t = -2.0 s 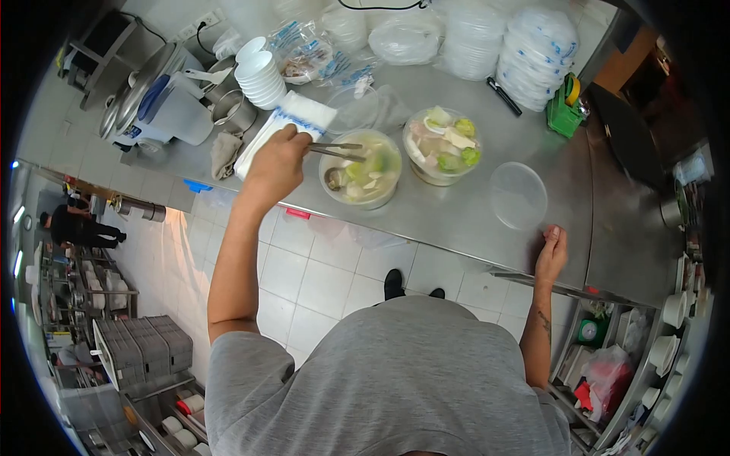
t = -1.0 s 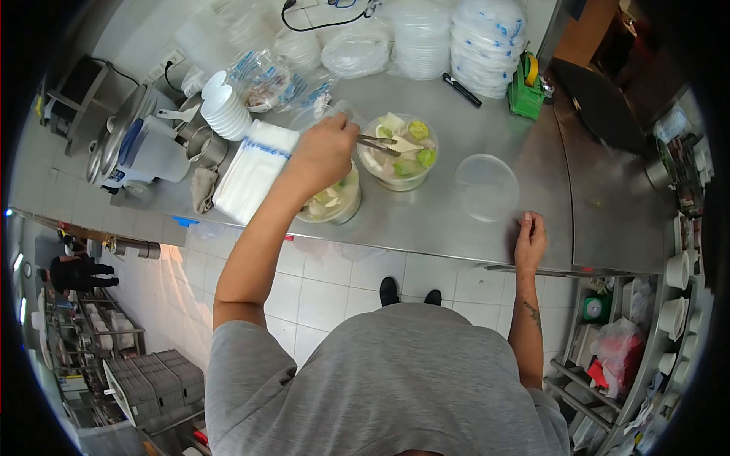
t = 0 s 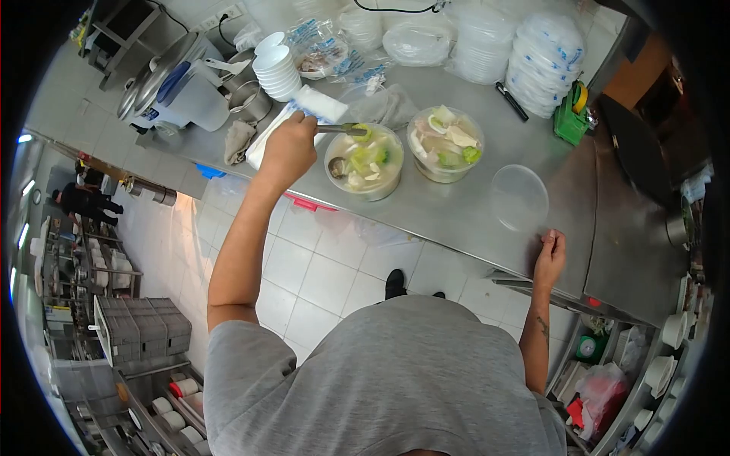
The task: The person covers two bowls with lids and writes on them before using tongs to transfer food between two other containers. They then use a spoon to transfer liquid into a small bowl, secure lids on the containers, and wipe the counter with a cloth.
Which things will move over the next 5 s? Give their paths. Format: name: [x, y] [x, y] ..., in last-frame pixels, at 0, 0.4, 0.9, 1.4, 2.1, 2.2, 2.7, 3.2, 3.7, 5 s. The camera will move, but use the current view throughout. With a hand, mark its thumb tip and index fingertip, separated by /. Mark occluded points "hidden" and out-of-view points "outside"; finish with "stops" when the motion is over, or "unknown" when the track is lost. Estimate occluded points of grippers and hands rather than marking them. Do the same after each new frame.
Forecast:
metal tongs: [336, 129] [341, 128] [443, 122] [407, 118] [373, 111] [358, 124] [354, 147] [318, 130] [224, 100] hidden
white plastic serving spoon: hidden hidden hidden hidden hidden hidden hidden hidden [239, 101] [227, 91]
pale pink meat slice: hidden hidden hidden [421, 128] [406, 126] [388, 140] [374, 154] stops
left hand: [311, 131]/[313, 129] [315, 135]/[320, 127] [418, 123]/[426, 116] [384, 115]/[392, 109] [350, 110]/[348, 108] [331, 126]/[331, 123] [329, 156]/[336, 146] [295, 146]/[295, 147] [211, 111]/[210, 108] [219, 95]/[220, 93]
right hand: [551, 232]/[548, 234] [552, 234]/[549, 234] [552, 233]/[549, 234] [553, 231]/[548, 233] [554, 232]/[548, 234] [554, 232]/[548, 234] [553, 232]/[547, 235] [552, 233]/[549, 232] [517, 202]/[530, 199] [288, 50]/[293, 48]

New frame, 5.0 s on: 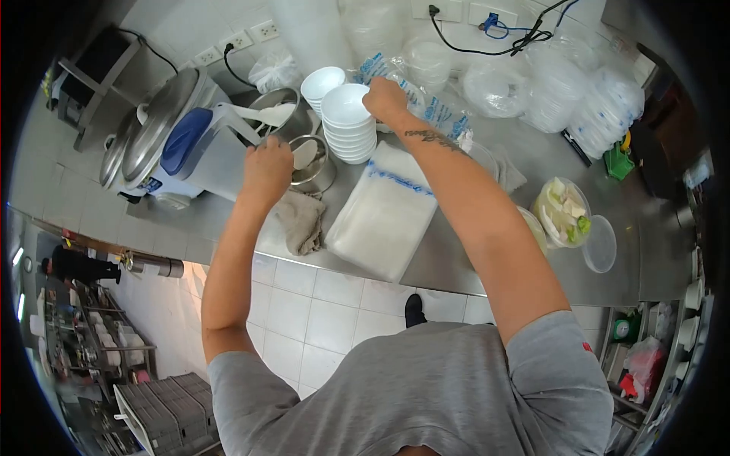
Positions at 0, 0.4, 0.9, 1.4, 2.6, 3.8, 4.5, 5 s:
small white bowl: [348, 105] [348, 86] [581, 189] [576, 286] [559, 280] [568, 283] [563, 283] [560, 282]
white plastic serving spoon: [299, 157] [300, 166] [355, 178] [542, 278] [549, 274] [541, 272] [529, 264] [557, 285]
left hand: [283, 163]/[283, 159] [269, 174]/[268, 167] [326, 217]/[332, 215] [509, 305]/[516, 284] [516, 298]/[522, 279] [513, 299]/[517, 283] [499, 294]/[502, 278] [525, 306]/[534, 289]
right hand: [374, 96]/[374, 93] [373, 80]/[376, 74] [590, 178]/[584, 168] [595, 269]/[581, 267] [585, 261]/[563, 256] [597, 264]/[570, 259] [590, 266]/[567, 259] [587, 264]/[564, 257]

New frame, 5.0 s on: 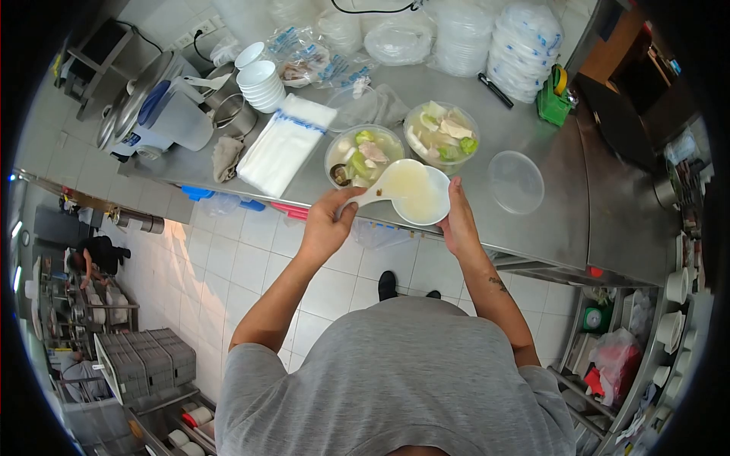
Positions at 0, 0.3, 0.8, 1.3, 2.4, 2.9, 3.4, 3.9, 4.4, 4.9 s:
small white bowl: [422, 196] [427, 197] [427, 197] [426, 196] [426, 193] [432, 195] [435, 196] [434, 196] [448, 195] [486, 182]
white plastic serving spoon: [390, 185] [405, 195] [358, 159] [357, 163] [393, 180] [419, 193] [362, 150] [364, 160] [426, 186] [476, 176]
left hand: [353, 204]/[362, 188] [364, 215]/[375, 198] [329, 190]/[334, 173] [329, 190]/[333, 175] [354, 203]/[363, 188] [368, 217]/[390, 196] [332, 186]/[337, 168] [336, 193]/[339, 177] [387, 215]/[388, 204] [436, 202]/[437, 196]
right hand: [458, 178]/[438, 177] [464, 179]/[444, 178] [464, 178]/[445, 178] [464, 179]/[443, 178] [461, 175]/[443, 174] [469, 178]/[452, 178] [471, 179]/[451, 179] [467, 177]/[449, 178] [481, 177]/[461, 177] [516, 165]/[494, 165]

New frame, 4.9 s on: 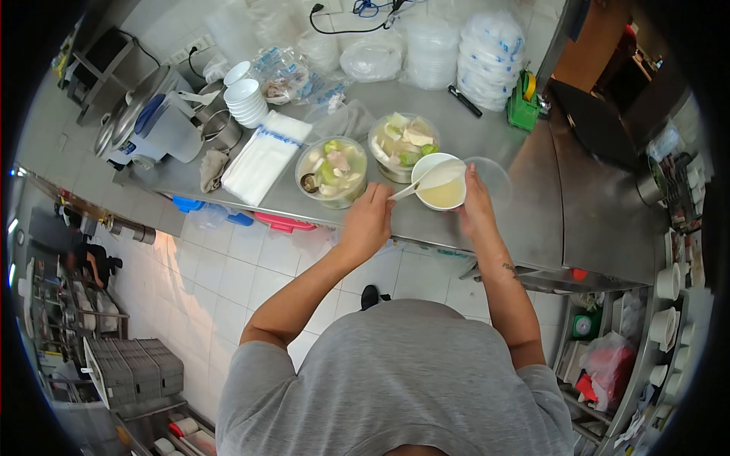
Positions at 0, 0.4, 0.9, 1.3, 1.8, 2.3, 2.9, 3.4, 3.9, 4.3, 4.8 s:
clear tub of vegetable soup: [404, 145] [404, 145] [404, 145] [404, 145] [404, 145] [404, 145] [404, 145] [404, 145] [405, 151] [433, 157] [467, 158]
clear round plastic lid: [325, 122] [325, 122] [325, 122] [325, 122] [325, 122] [328, 125] [405, 120] [406, 136] [406, 143] [434, 151] [469, 151]
small white bowl: [440, 182] [463, 155] [464, 122] [468, 118] [475, 116] stops
white plastic serving spoon: [432, 178] [359, 115] [200, 122] [220, 121] [220, 122] [220, 122] hidden hidden hidden hidden hidden
left hand: [390, 202]/[391, 197] [329, 148]/[332, 143] [199, 140]/[194, 134] [207, 117]/[206, 113] [207, 117]/[206, 116] [319, 114]/[314, 109] [398, 133]/[400, 120] [403, 130]/[401, 122] [381, 125]/[386, 118] [406, 138]/[409, 128] [447, 139]/[446, 124]
right hand: [472, 165]/[453, 168] [491, 141]/[475, 147] [486, 113]/[478, 122] [488, 111]/[486, 120] [503, 116]/[505, 123] [449, 165]/[455, 154] [484, 142]/[480, 137] [419, 113]/[419, 117] [417, 110]/[420, 114] [442, 118]/[441, 120] [477, 155]/[483, 132]

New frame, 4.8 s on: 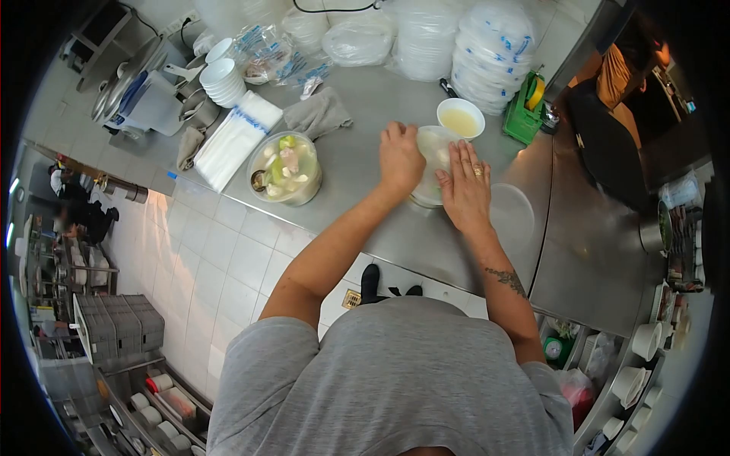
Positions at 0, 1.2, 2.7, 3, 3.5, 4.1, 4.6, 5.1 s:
clear tub of soup with mushroom: [284, 169] [284, 169] [281, 170] [284, 171] [306, 170] [428, 222] [502, 252] [533, 241]
clear tub of vegetable soup: [435, 170] [472, 173] [481, 169] stops
clear round plastic lid: [508, 219] [438, 252] [275, 167] [277, 167] [300, 166] [426, 218] [506, 251] [540, 242]
clear round plastic lid: [436, 164] [474, 167] [483, 165] stops
gray wiping cloth: [317, 114] [317, 114] [317, 114] [317, 114] [317, 114] [317, 114] [317, 114] [330, 175]
green broccoli piece: [287, 142] [287, 142] [282, 142] [286, 142] [310, 140] [446, 197] [521, 229] [547, 219]
left hand: [412, 146]/[414, 129] [453, 283]/[455, 278] [251, 161]/[256, 144] [252, 158]/[257, 151] [265, 150]/[284, 153] [400, 182]/[406, 187] [384, 127]/[382, 121] [341, 194]/[343, 171]
right hand: [441, 172]/[455, 145] [484, 174]/[492, 146] [283, 141]/[284, 126] [293, 146]/[305, 133] [336, 145]/[330, 146] [470, 220]/[458, 213] [541, 254]/[530, 247] [579, 241]/[578, 233]

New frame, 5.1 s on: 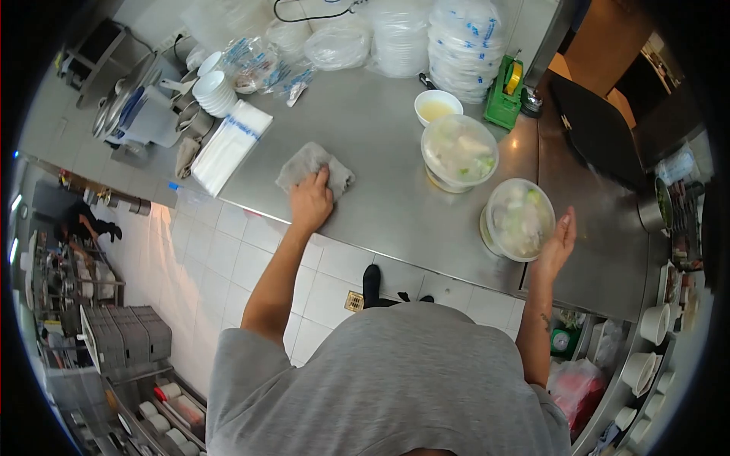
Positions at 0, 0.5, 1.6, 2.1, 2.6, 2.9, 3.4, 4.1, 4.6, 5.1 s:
gray wiping cloth: [315, 172] [350, 245] [303, 220] [313, 178] [310, 178] [314, 195] [299, 202] [294, 207] [292, 132] [316, 174]
left hand: [326, 189]/[326, 167] [326, 246]/[349, 238] [248, 193]/[258, 175] [232, 156]/[237, 148] [200, 142]/[202, 141] [252, 156]/[255, 144] [223, 191]/[231, 181] [288, 177]/[287, 168] [317, 127]/[304, 115] [329, 184]/[328, 160]
right hand: [567, 217]/[567, 210] [372, 207]/[368, 188] [327, 230]/[331, 224] [365, 131]/[369, 125] [350, 123]/[357, 112] [365, 158]/[369, 151] [356, 239]/[352, 237] [304, 194]/[298, 170] [467, 103]/[466, 101] [439, 97]/[437, 107]

